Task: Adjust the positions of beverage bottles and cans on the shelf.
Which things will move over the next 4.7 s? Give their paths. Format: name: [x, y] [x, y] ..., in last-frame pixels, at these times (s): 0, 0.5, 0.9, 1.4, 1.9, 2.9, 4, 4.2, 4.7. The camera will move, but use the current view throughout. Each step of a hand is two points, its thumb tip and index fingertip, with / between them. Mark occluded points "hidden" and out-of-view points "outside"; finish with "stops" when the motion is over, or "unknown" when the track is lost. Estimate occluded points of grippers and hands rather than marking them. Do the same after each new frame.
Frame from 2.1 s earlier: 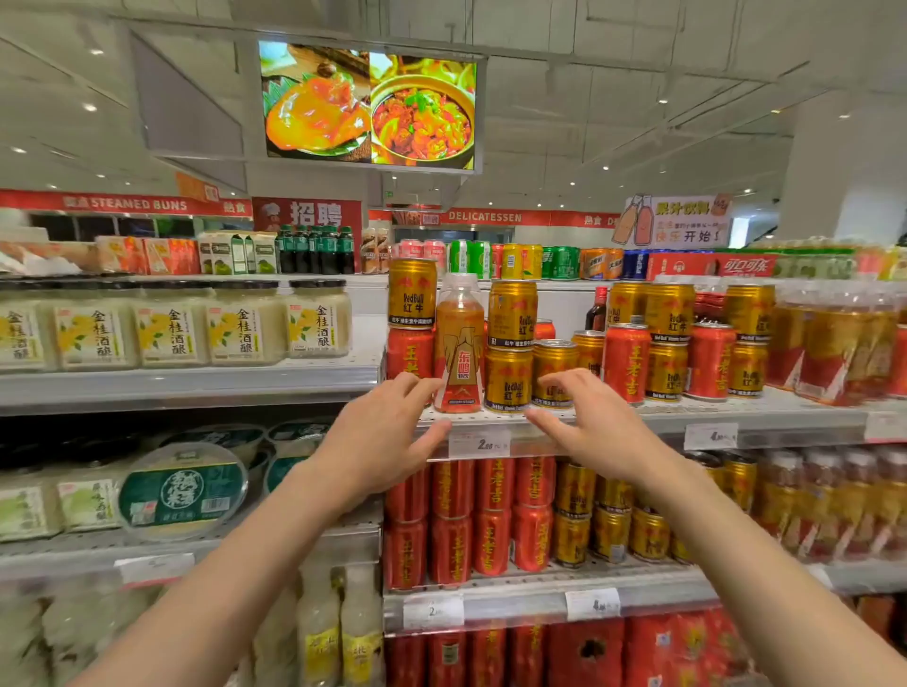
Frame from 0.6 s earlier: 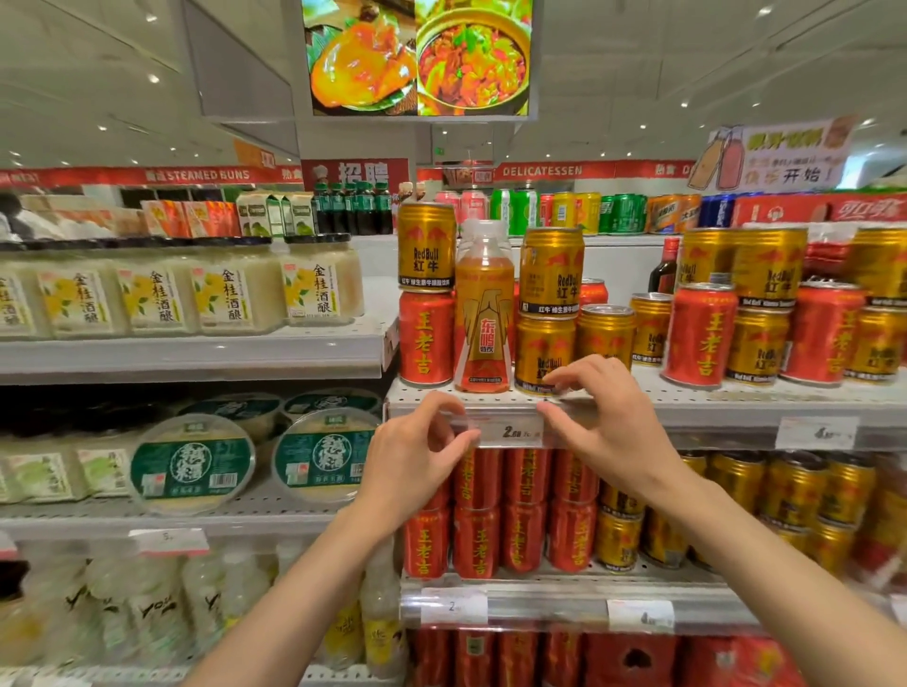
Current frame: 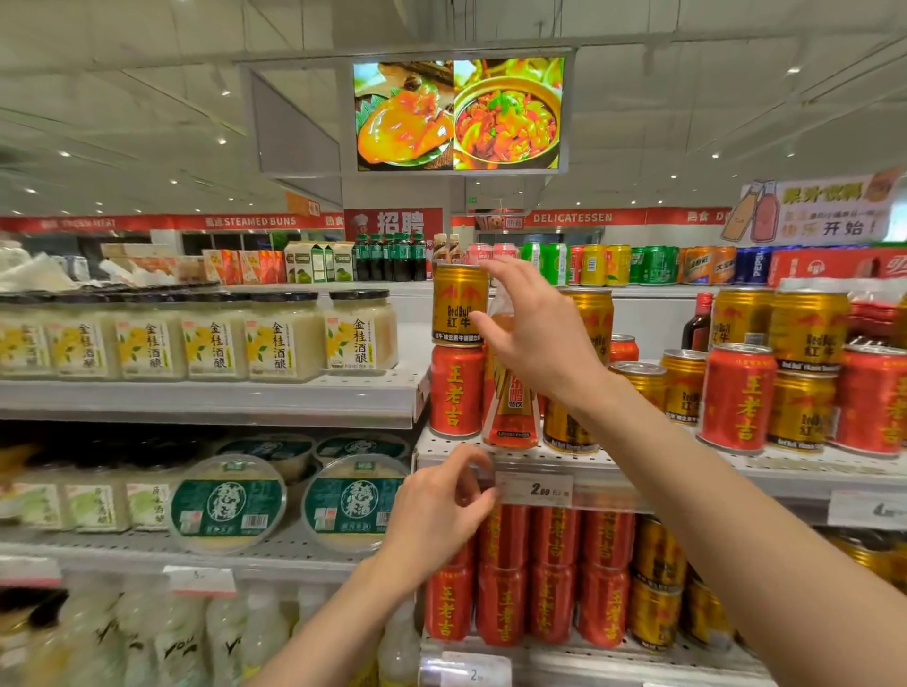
left hand: [501, 487]/[494, 465] [502, 487]/[492, 466] [500, 489]/[492, 466] [501, 491]/[490, 467] [498, 490]/[487, 466] [504, 487]/[489, 463] [522, 489]/[511, 465] stops
right hand: [470, 310]/[481, 253] [454, 323]/[468, 252] [458, 325]/[467, 256] [479, 409]/[483, 354] [474, 419]/[475, 353] [509, 424]/[550, 347] [585, 413]/[615, 345] [573, 390]/[618, 310] [564, 360]/[603, 321]

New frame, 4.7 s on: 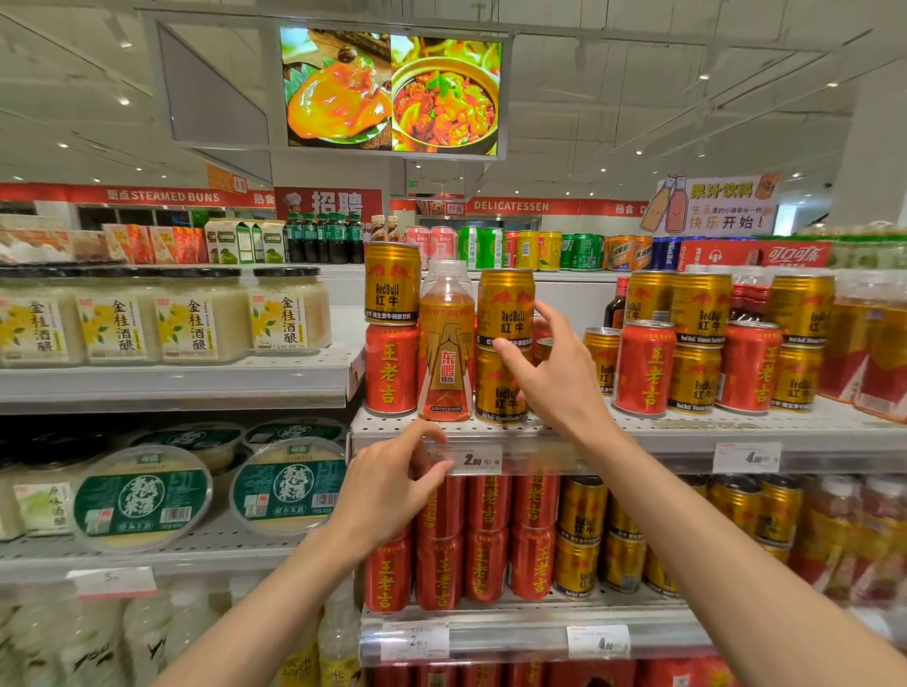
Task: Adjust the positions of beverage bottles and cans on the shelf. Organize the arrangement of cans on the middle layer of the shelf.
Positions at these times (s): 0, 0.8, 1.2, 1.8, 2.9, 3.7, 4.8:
left hand: [454, 461]/[445, 437] [454, 461]/[444, 437] [454, 461]/[445, 437] [457, 461]/[445, 438] [458, 458]/[445, 441] [534, 596]/[522, 581] [721, 462]/[712, 444]
right hand: [493, 336]/[530, 299] [501, 403]/[537, 356] [495, 403]/[535, 363] [552, 397]/[593, 351] [543, 417]/[589, 370] [637, 636]/[639, 615] [788, 447]/[785, 430]

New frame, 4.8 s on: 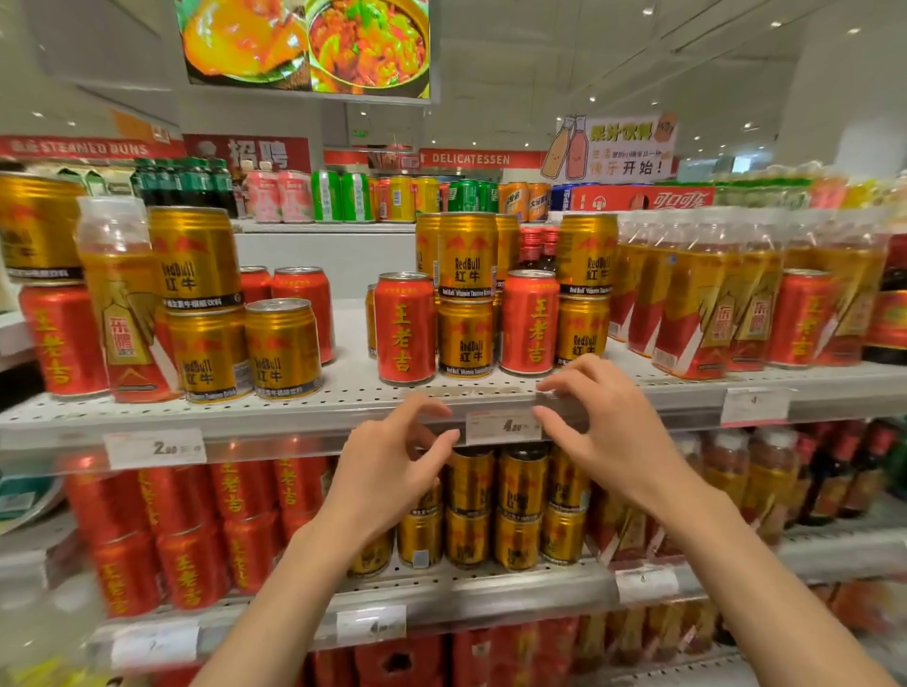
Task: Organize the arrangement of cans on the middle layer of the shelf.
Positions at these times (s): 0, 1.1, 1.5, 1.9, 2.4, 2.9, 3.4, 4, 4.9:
left hand: [456, 434]/[451, 414] [471, 424]/[448, 415] stops
right hand: [537, 412]/[542, 394] [530, 372]/[532, 374] [457, 303]/[454, 283] [401, 298]/[407, 265] [412, 300]/[408, 270] [498, 281]/[499, 263] [459, 282]/[500, 225] [489, 300]/[501, 261] [474, 345]/[500, 320]

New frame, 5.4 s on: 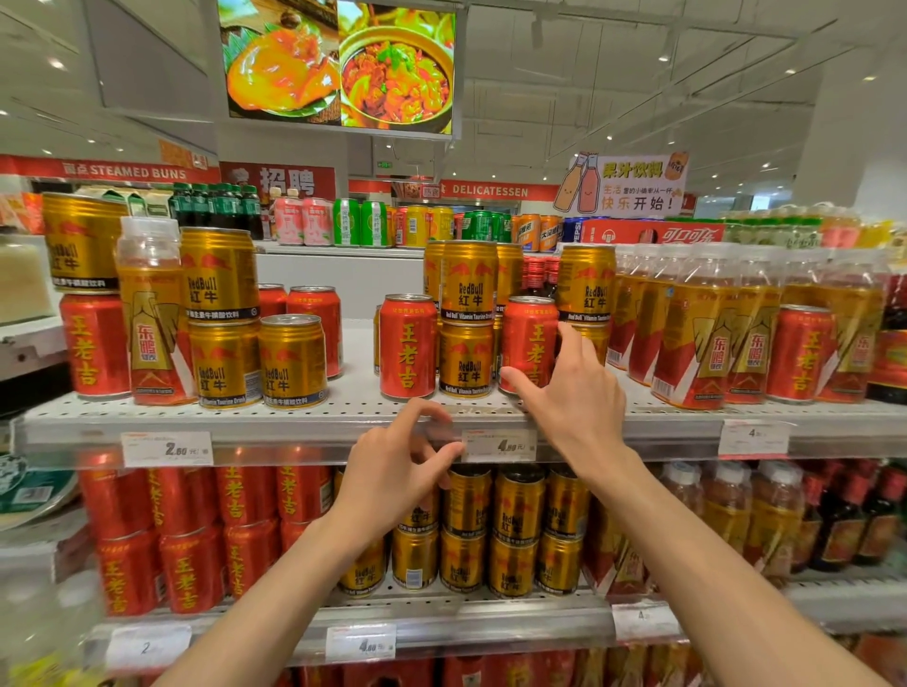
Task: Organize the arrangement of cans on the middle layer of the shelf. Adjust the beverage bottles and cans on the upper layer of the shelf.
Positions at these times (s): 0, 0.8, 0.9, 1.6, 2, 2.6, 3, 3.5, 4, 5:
left hand: [465, 444]/[450, 425] [465, 443]/[451, 424] [466, 442]/[452, 424] [467, 443]/[454, 426] [468, 444]/[454, 424] [466, 444]/[455, 425] [467, 444]/[454, 425] [462, 461]/[455, 413] [499, 579]/[492, 549] [759, 470]/[740, 449]
right hand: [505, 365]/[564, 317] [504, 371]/[555, 323] [506, 372]/[553, 325] [564, 316]/[618, 288] [568, 318]/[616, 290] [561, 362]/[608, 315] [565, 359]/[607, 315] [570, 444]/[590, 401] [588, 609]/[588, 602] [825, 474]/[806, 467]

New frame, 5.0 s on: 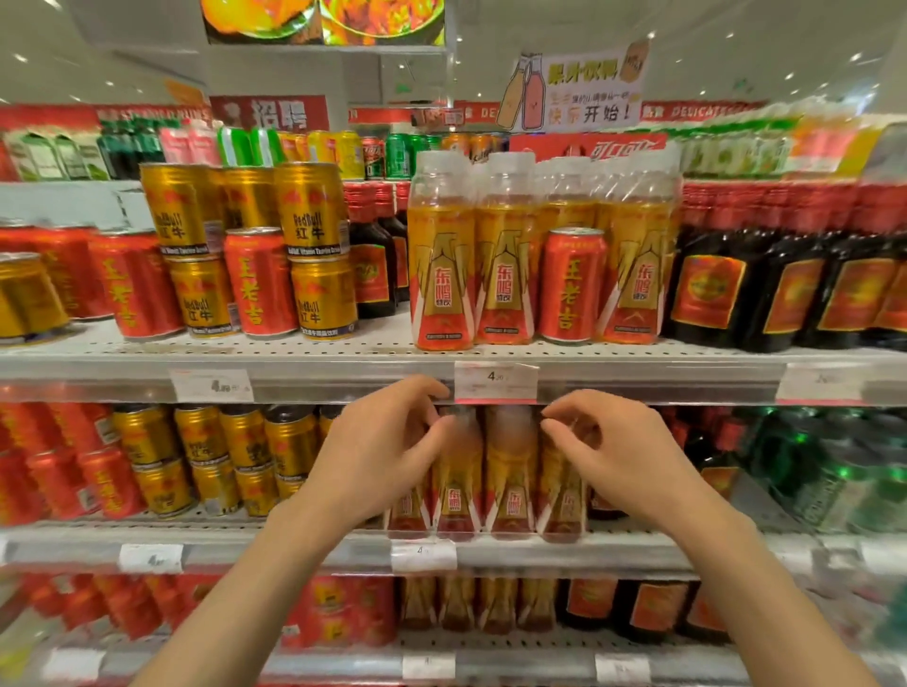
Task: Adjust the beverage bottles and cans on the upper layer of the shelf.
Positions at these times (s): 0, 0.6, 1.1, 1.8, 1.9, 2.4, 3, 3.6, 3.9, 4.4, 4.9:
left hand: [454, 416]/[451, 393] [461, 357]/[430, 388] [456, 358]/[432, 390] [460, 359]/[433, 391] [460, 358]/[433, 391] [461, 358]/[433, 392] [460, 360]/[432, 389] [462, 356]/[431, 391] [466, 358]/[428, 393] stops
right hand: [545, 422]/[540, 413] [507, 357]/[511, 356] [501, 356]/[510, 356] [483, 300]/[493, 256] [462, 289]/[471, 217] [440, 292]/[448, 199] [504, 302]/[550, 225] [488, 307]/[543, 226] [520, 313]/[550, 241] [540, 305]/[625, 229] [546, 303]/[620, 233]

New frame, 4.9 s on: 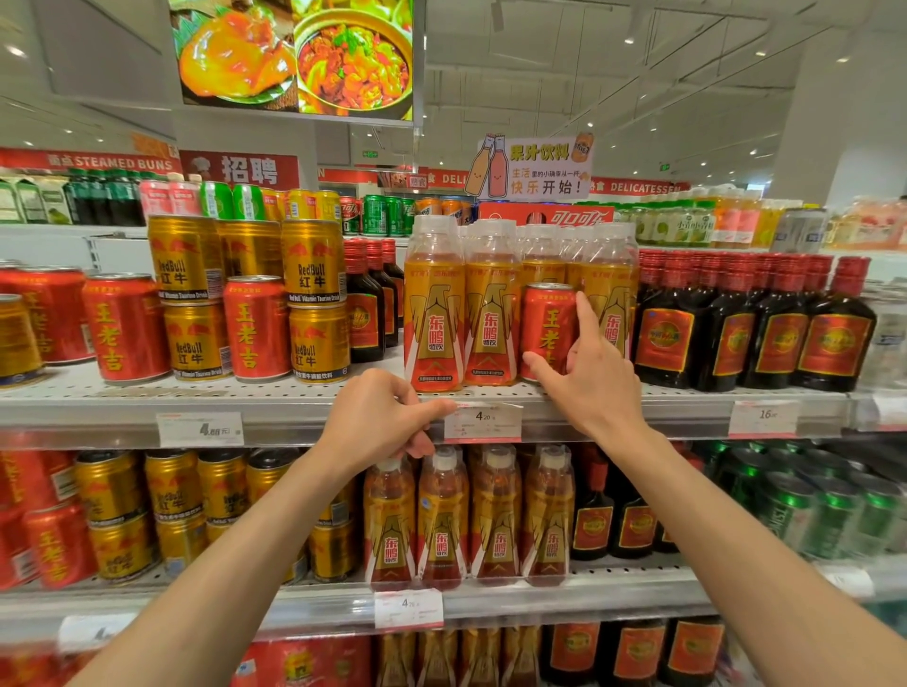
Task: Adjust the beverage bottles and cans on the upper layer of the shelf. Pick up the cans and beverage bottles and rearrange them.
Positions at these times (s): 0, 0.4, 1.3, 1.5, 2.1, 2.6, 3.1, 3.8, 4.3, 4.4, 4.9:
red Wanglaoji herbal tea can: [547, 331] [547, 331] [547, 331] [547, 331] [547, 331] [547, 331] [547, 331] [561, 331] [582, 342] [586, 351] [575, 394]
left hand: [457, 399]/[418, 433] [458, 399]/[419, 432] [457, 396]/[418, 434] [456, 398]/[422, 436] [488, 463]/[477, 441] [564, 454]/[552, 431] [511, 391]/[511, 383] [503, 387]/[501, 391] [584, 395]/[543, 327] [594, 398]/[560, 334] [574, 438]/[538, 375]
right hand: [529, 348]/[590, 288] [590, 347]/[648, 307] [582, 354]/[642, 316] [581, 372]/[637, 327] [584, 513]/[575, 478] [642, 473]/[625, 464] [589, 349]/[579, 334] [549, 313]/[585, 304] [617, 299]/[642, 321] [627, 308]/[648, 332] [629, 353]/[616, 378]

